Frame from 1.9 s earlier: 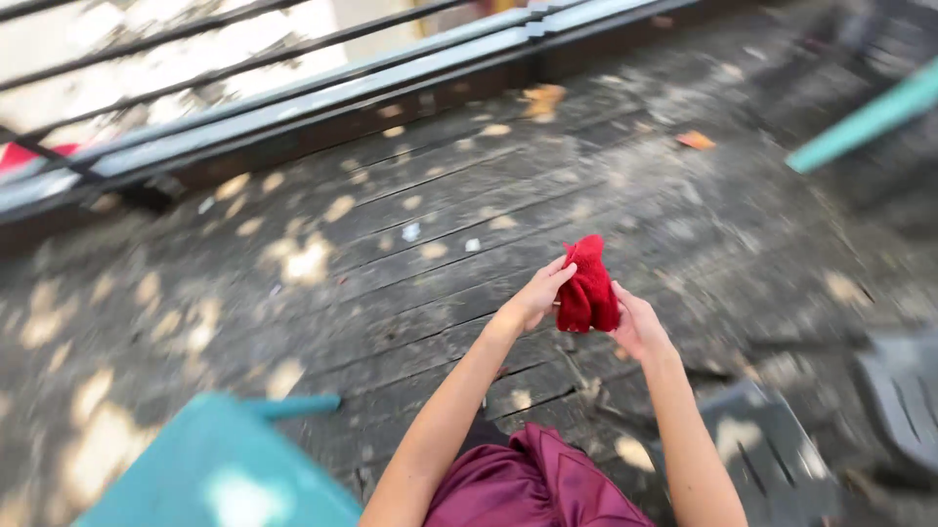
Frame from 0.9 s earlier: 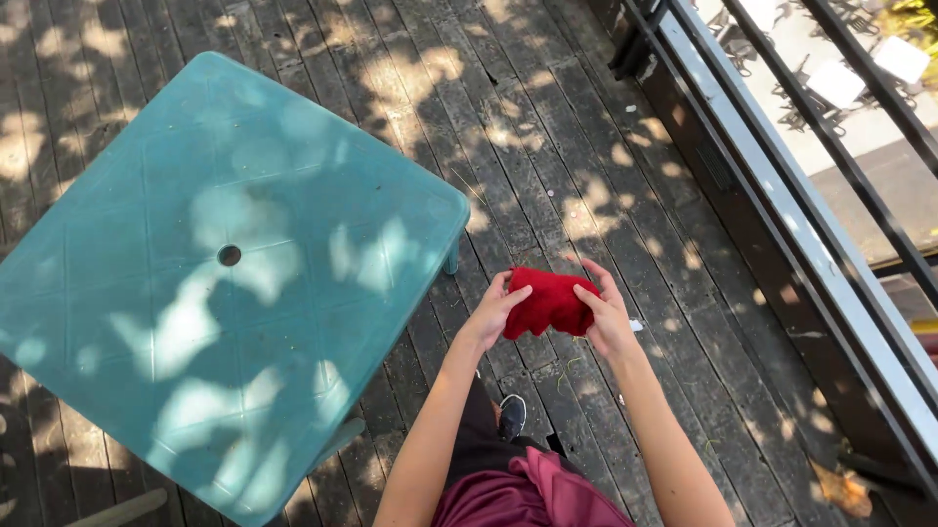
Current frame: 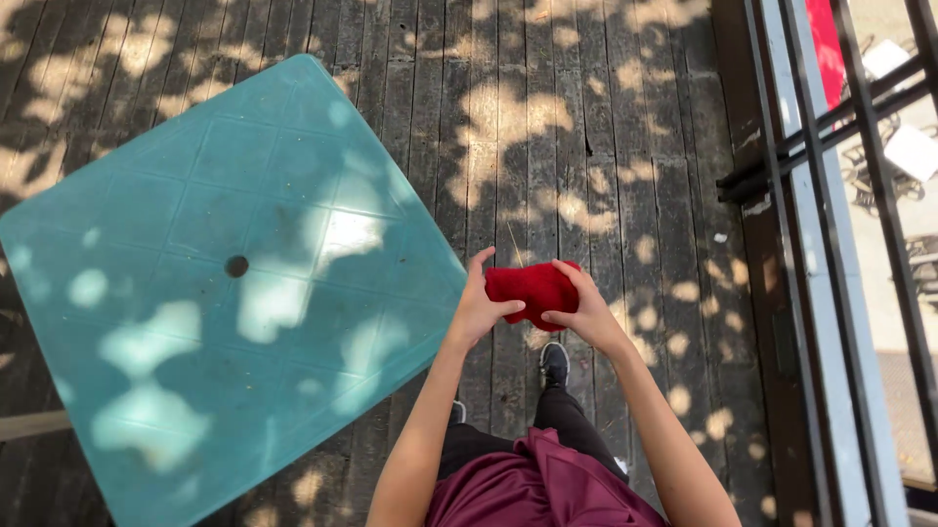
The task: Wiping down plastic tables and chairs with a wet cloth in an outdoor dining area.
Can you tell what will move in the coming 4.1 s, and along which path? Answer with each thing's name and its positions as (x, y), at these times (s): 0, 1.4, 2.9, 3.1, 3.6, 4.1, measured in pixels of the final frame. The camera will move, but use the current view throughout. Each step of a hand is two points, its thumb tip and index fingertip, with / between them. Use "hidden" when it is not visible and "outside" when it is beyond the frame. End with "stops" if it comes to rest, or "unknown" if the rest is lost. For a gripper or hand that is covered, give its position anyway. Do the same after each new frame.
red cloth: (532, 294) (406, 77) (205, 19) (246, 95) (235, 91) (266, 137)
left hand: (525, 310)/(495, 251) (377, 121)/(381, 122) (271, 134)/(270, 154) (279, 136)/(277, 157) (285, 124)/(273, 153) (269, 143)/(259, 173)
right hand: (537, 318)/(550, 260) (394, 50)/(399, 60) (219, 38)/(202, 36) (274, 120)/(242, 116) (270, 104)/(236, 106) (315, 125)/(268, 140)

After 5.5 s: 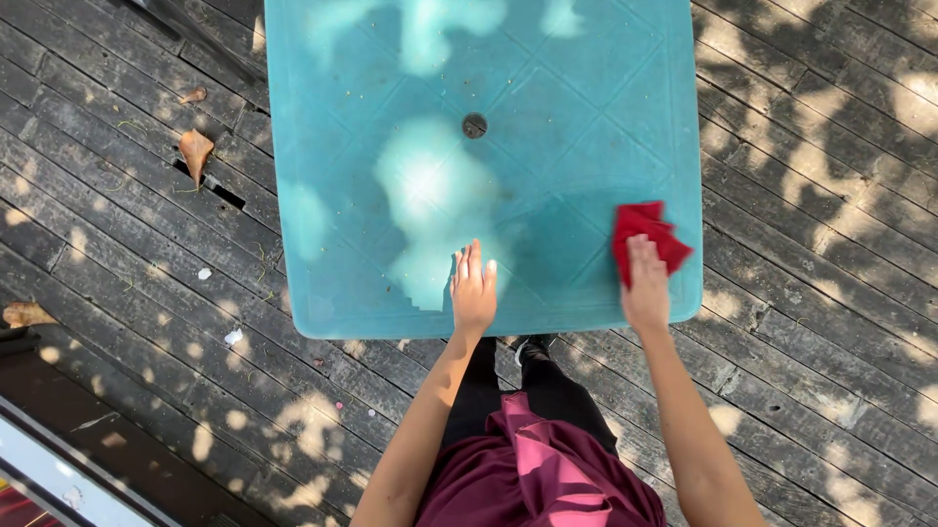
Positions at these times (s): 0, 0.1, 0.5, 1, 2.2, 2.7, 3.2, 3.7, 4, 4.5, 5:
red cloth: (648, 242) (660, 247) (509, 264) (736, 292) (863, 150) (790, 42) (663, 215) (703, 238) (595, 199) (572, 145) (600, 176)
left hand: (492, 263)/(477, 242) (489, 265)/(475, 244) (490, 268)/(478, 245) (596, 289)/(593, 266) (831, 136)/(795, 120) (766, 109)/(717, 115) (713, 193)/(664, 218) (729, 264)/(702, 297) (736, 244)/(713, 261) (705, 218)/(679, 227) (671, 166)/(644, 185)
right hand: (625, 284)/(631, 236) (623, 281)/(647, 237) (518, 298)/(491, 273) (753, 302)/(746, 300) (890, 128)/(856, 136) (795, 23)/(769, 34) (665, 197)/(653, 208) (687, 227)/(683, 248) (614, 211)/(591, 221) (609, 137)/(579, 158) (648, 171)/(618, 194)

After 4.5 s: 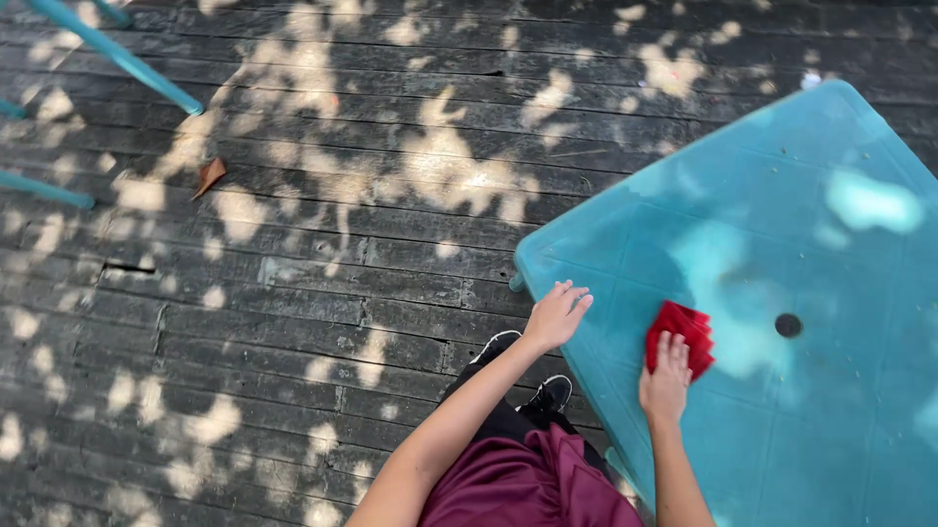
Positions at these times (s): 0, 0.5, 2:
red cloth: (680, 340) (632, 329) (672, 341)
left hand: (588, 297)/(585, 292) (629, 332)/(626, 316) (617, 303)/(617, 285)
right hand: (645, 364)/(666, 332) (591, 353)/(610, 319) (634, 336)/(661, 324)

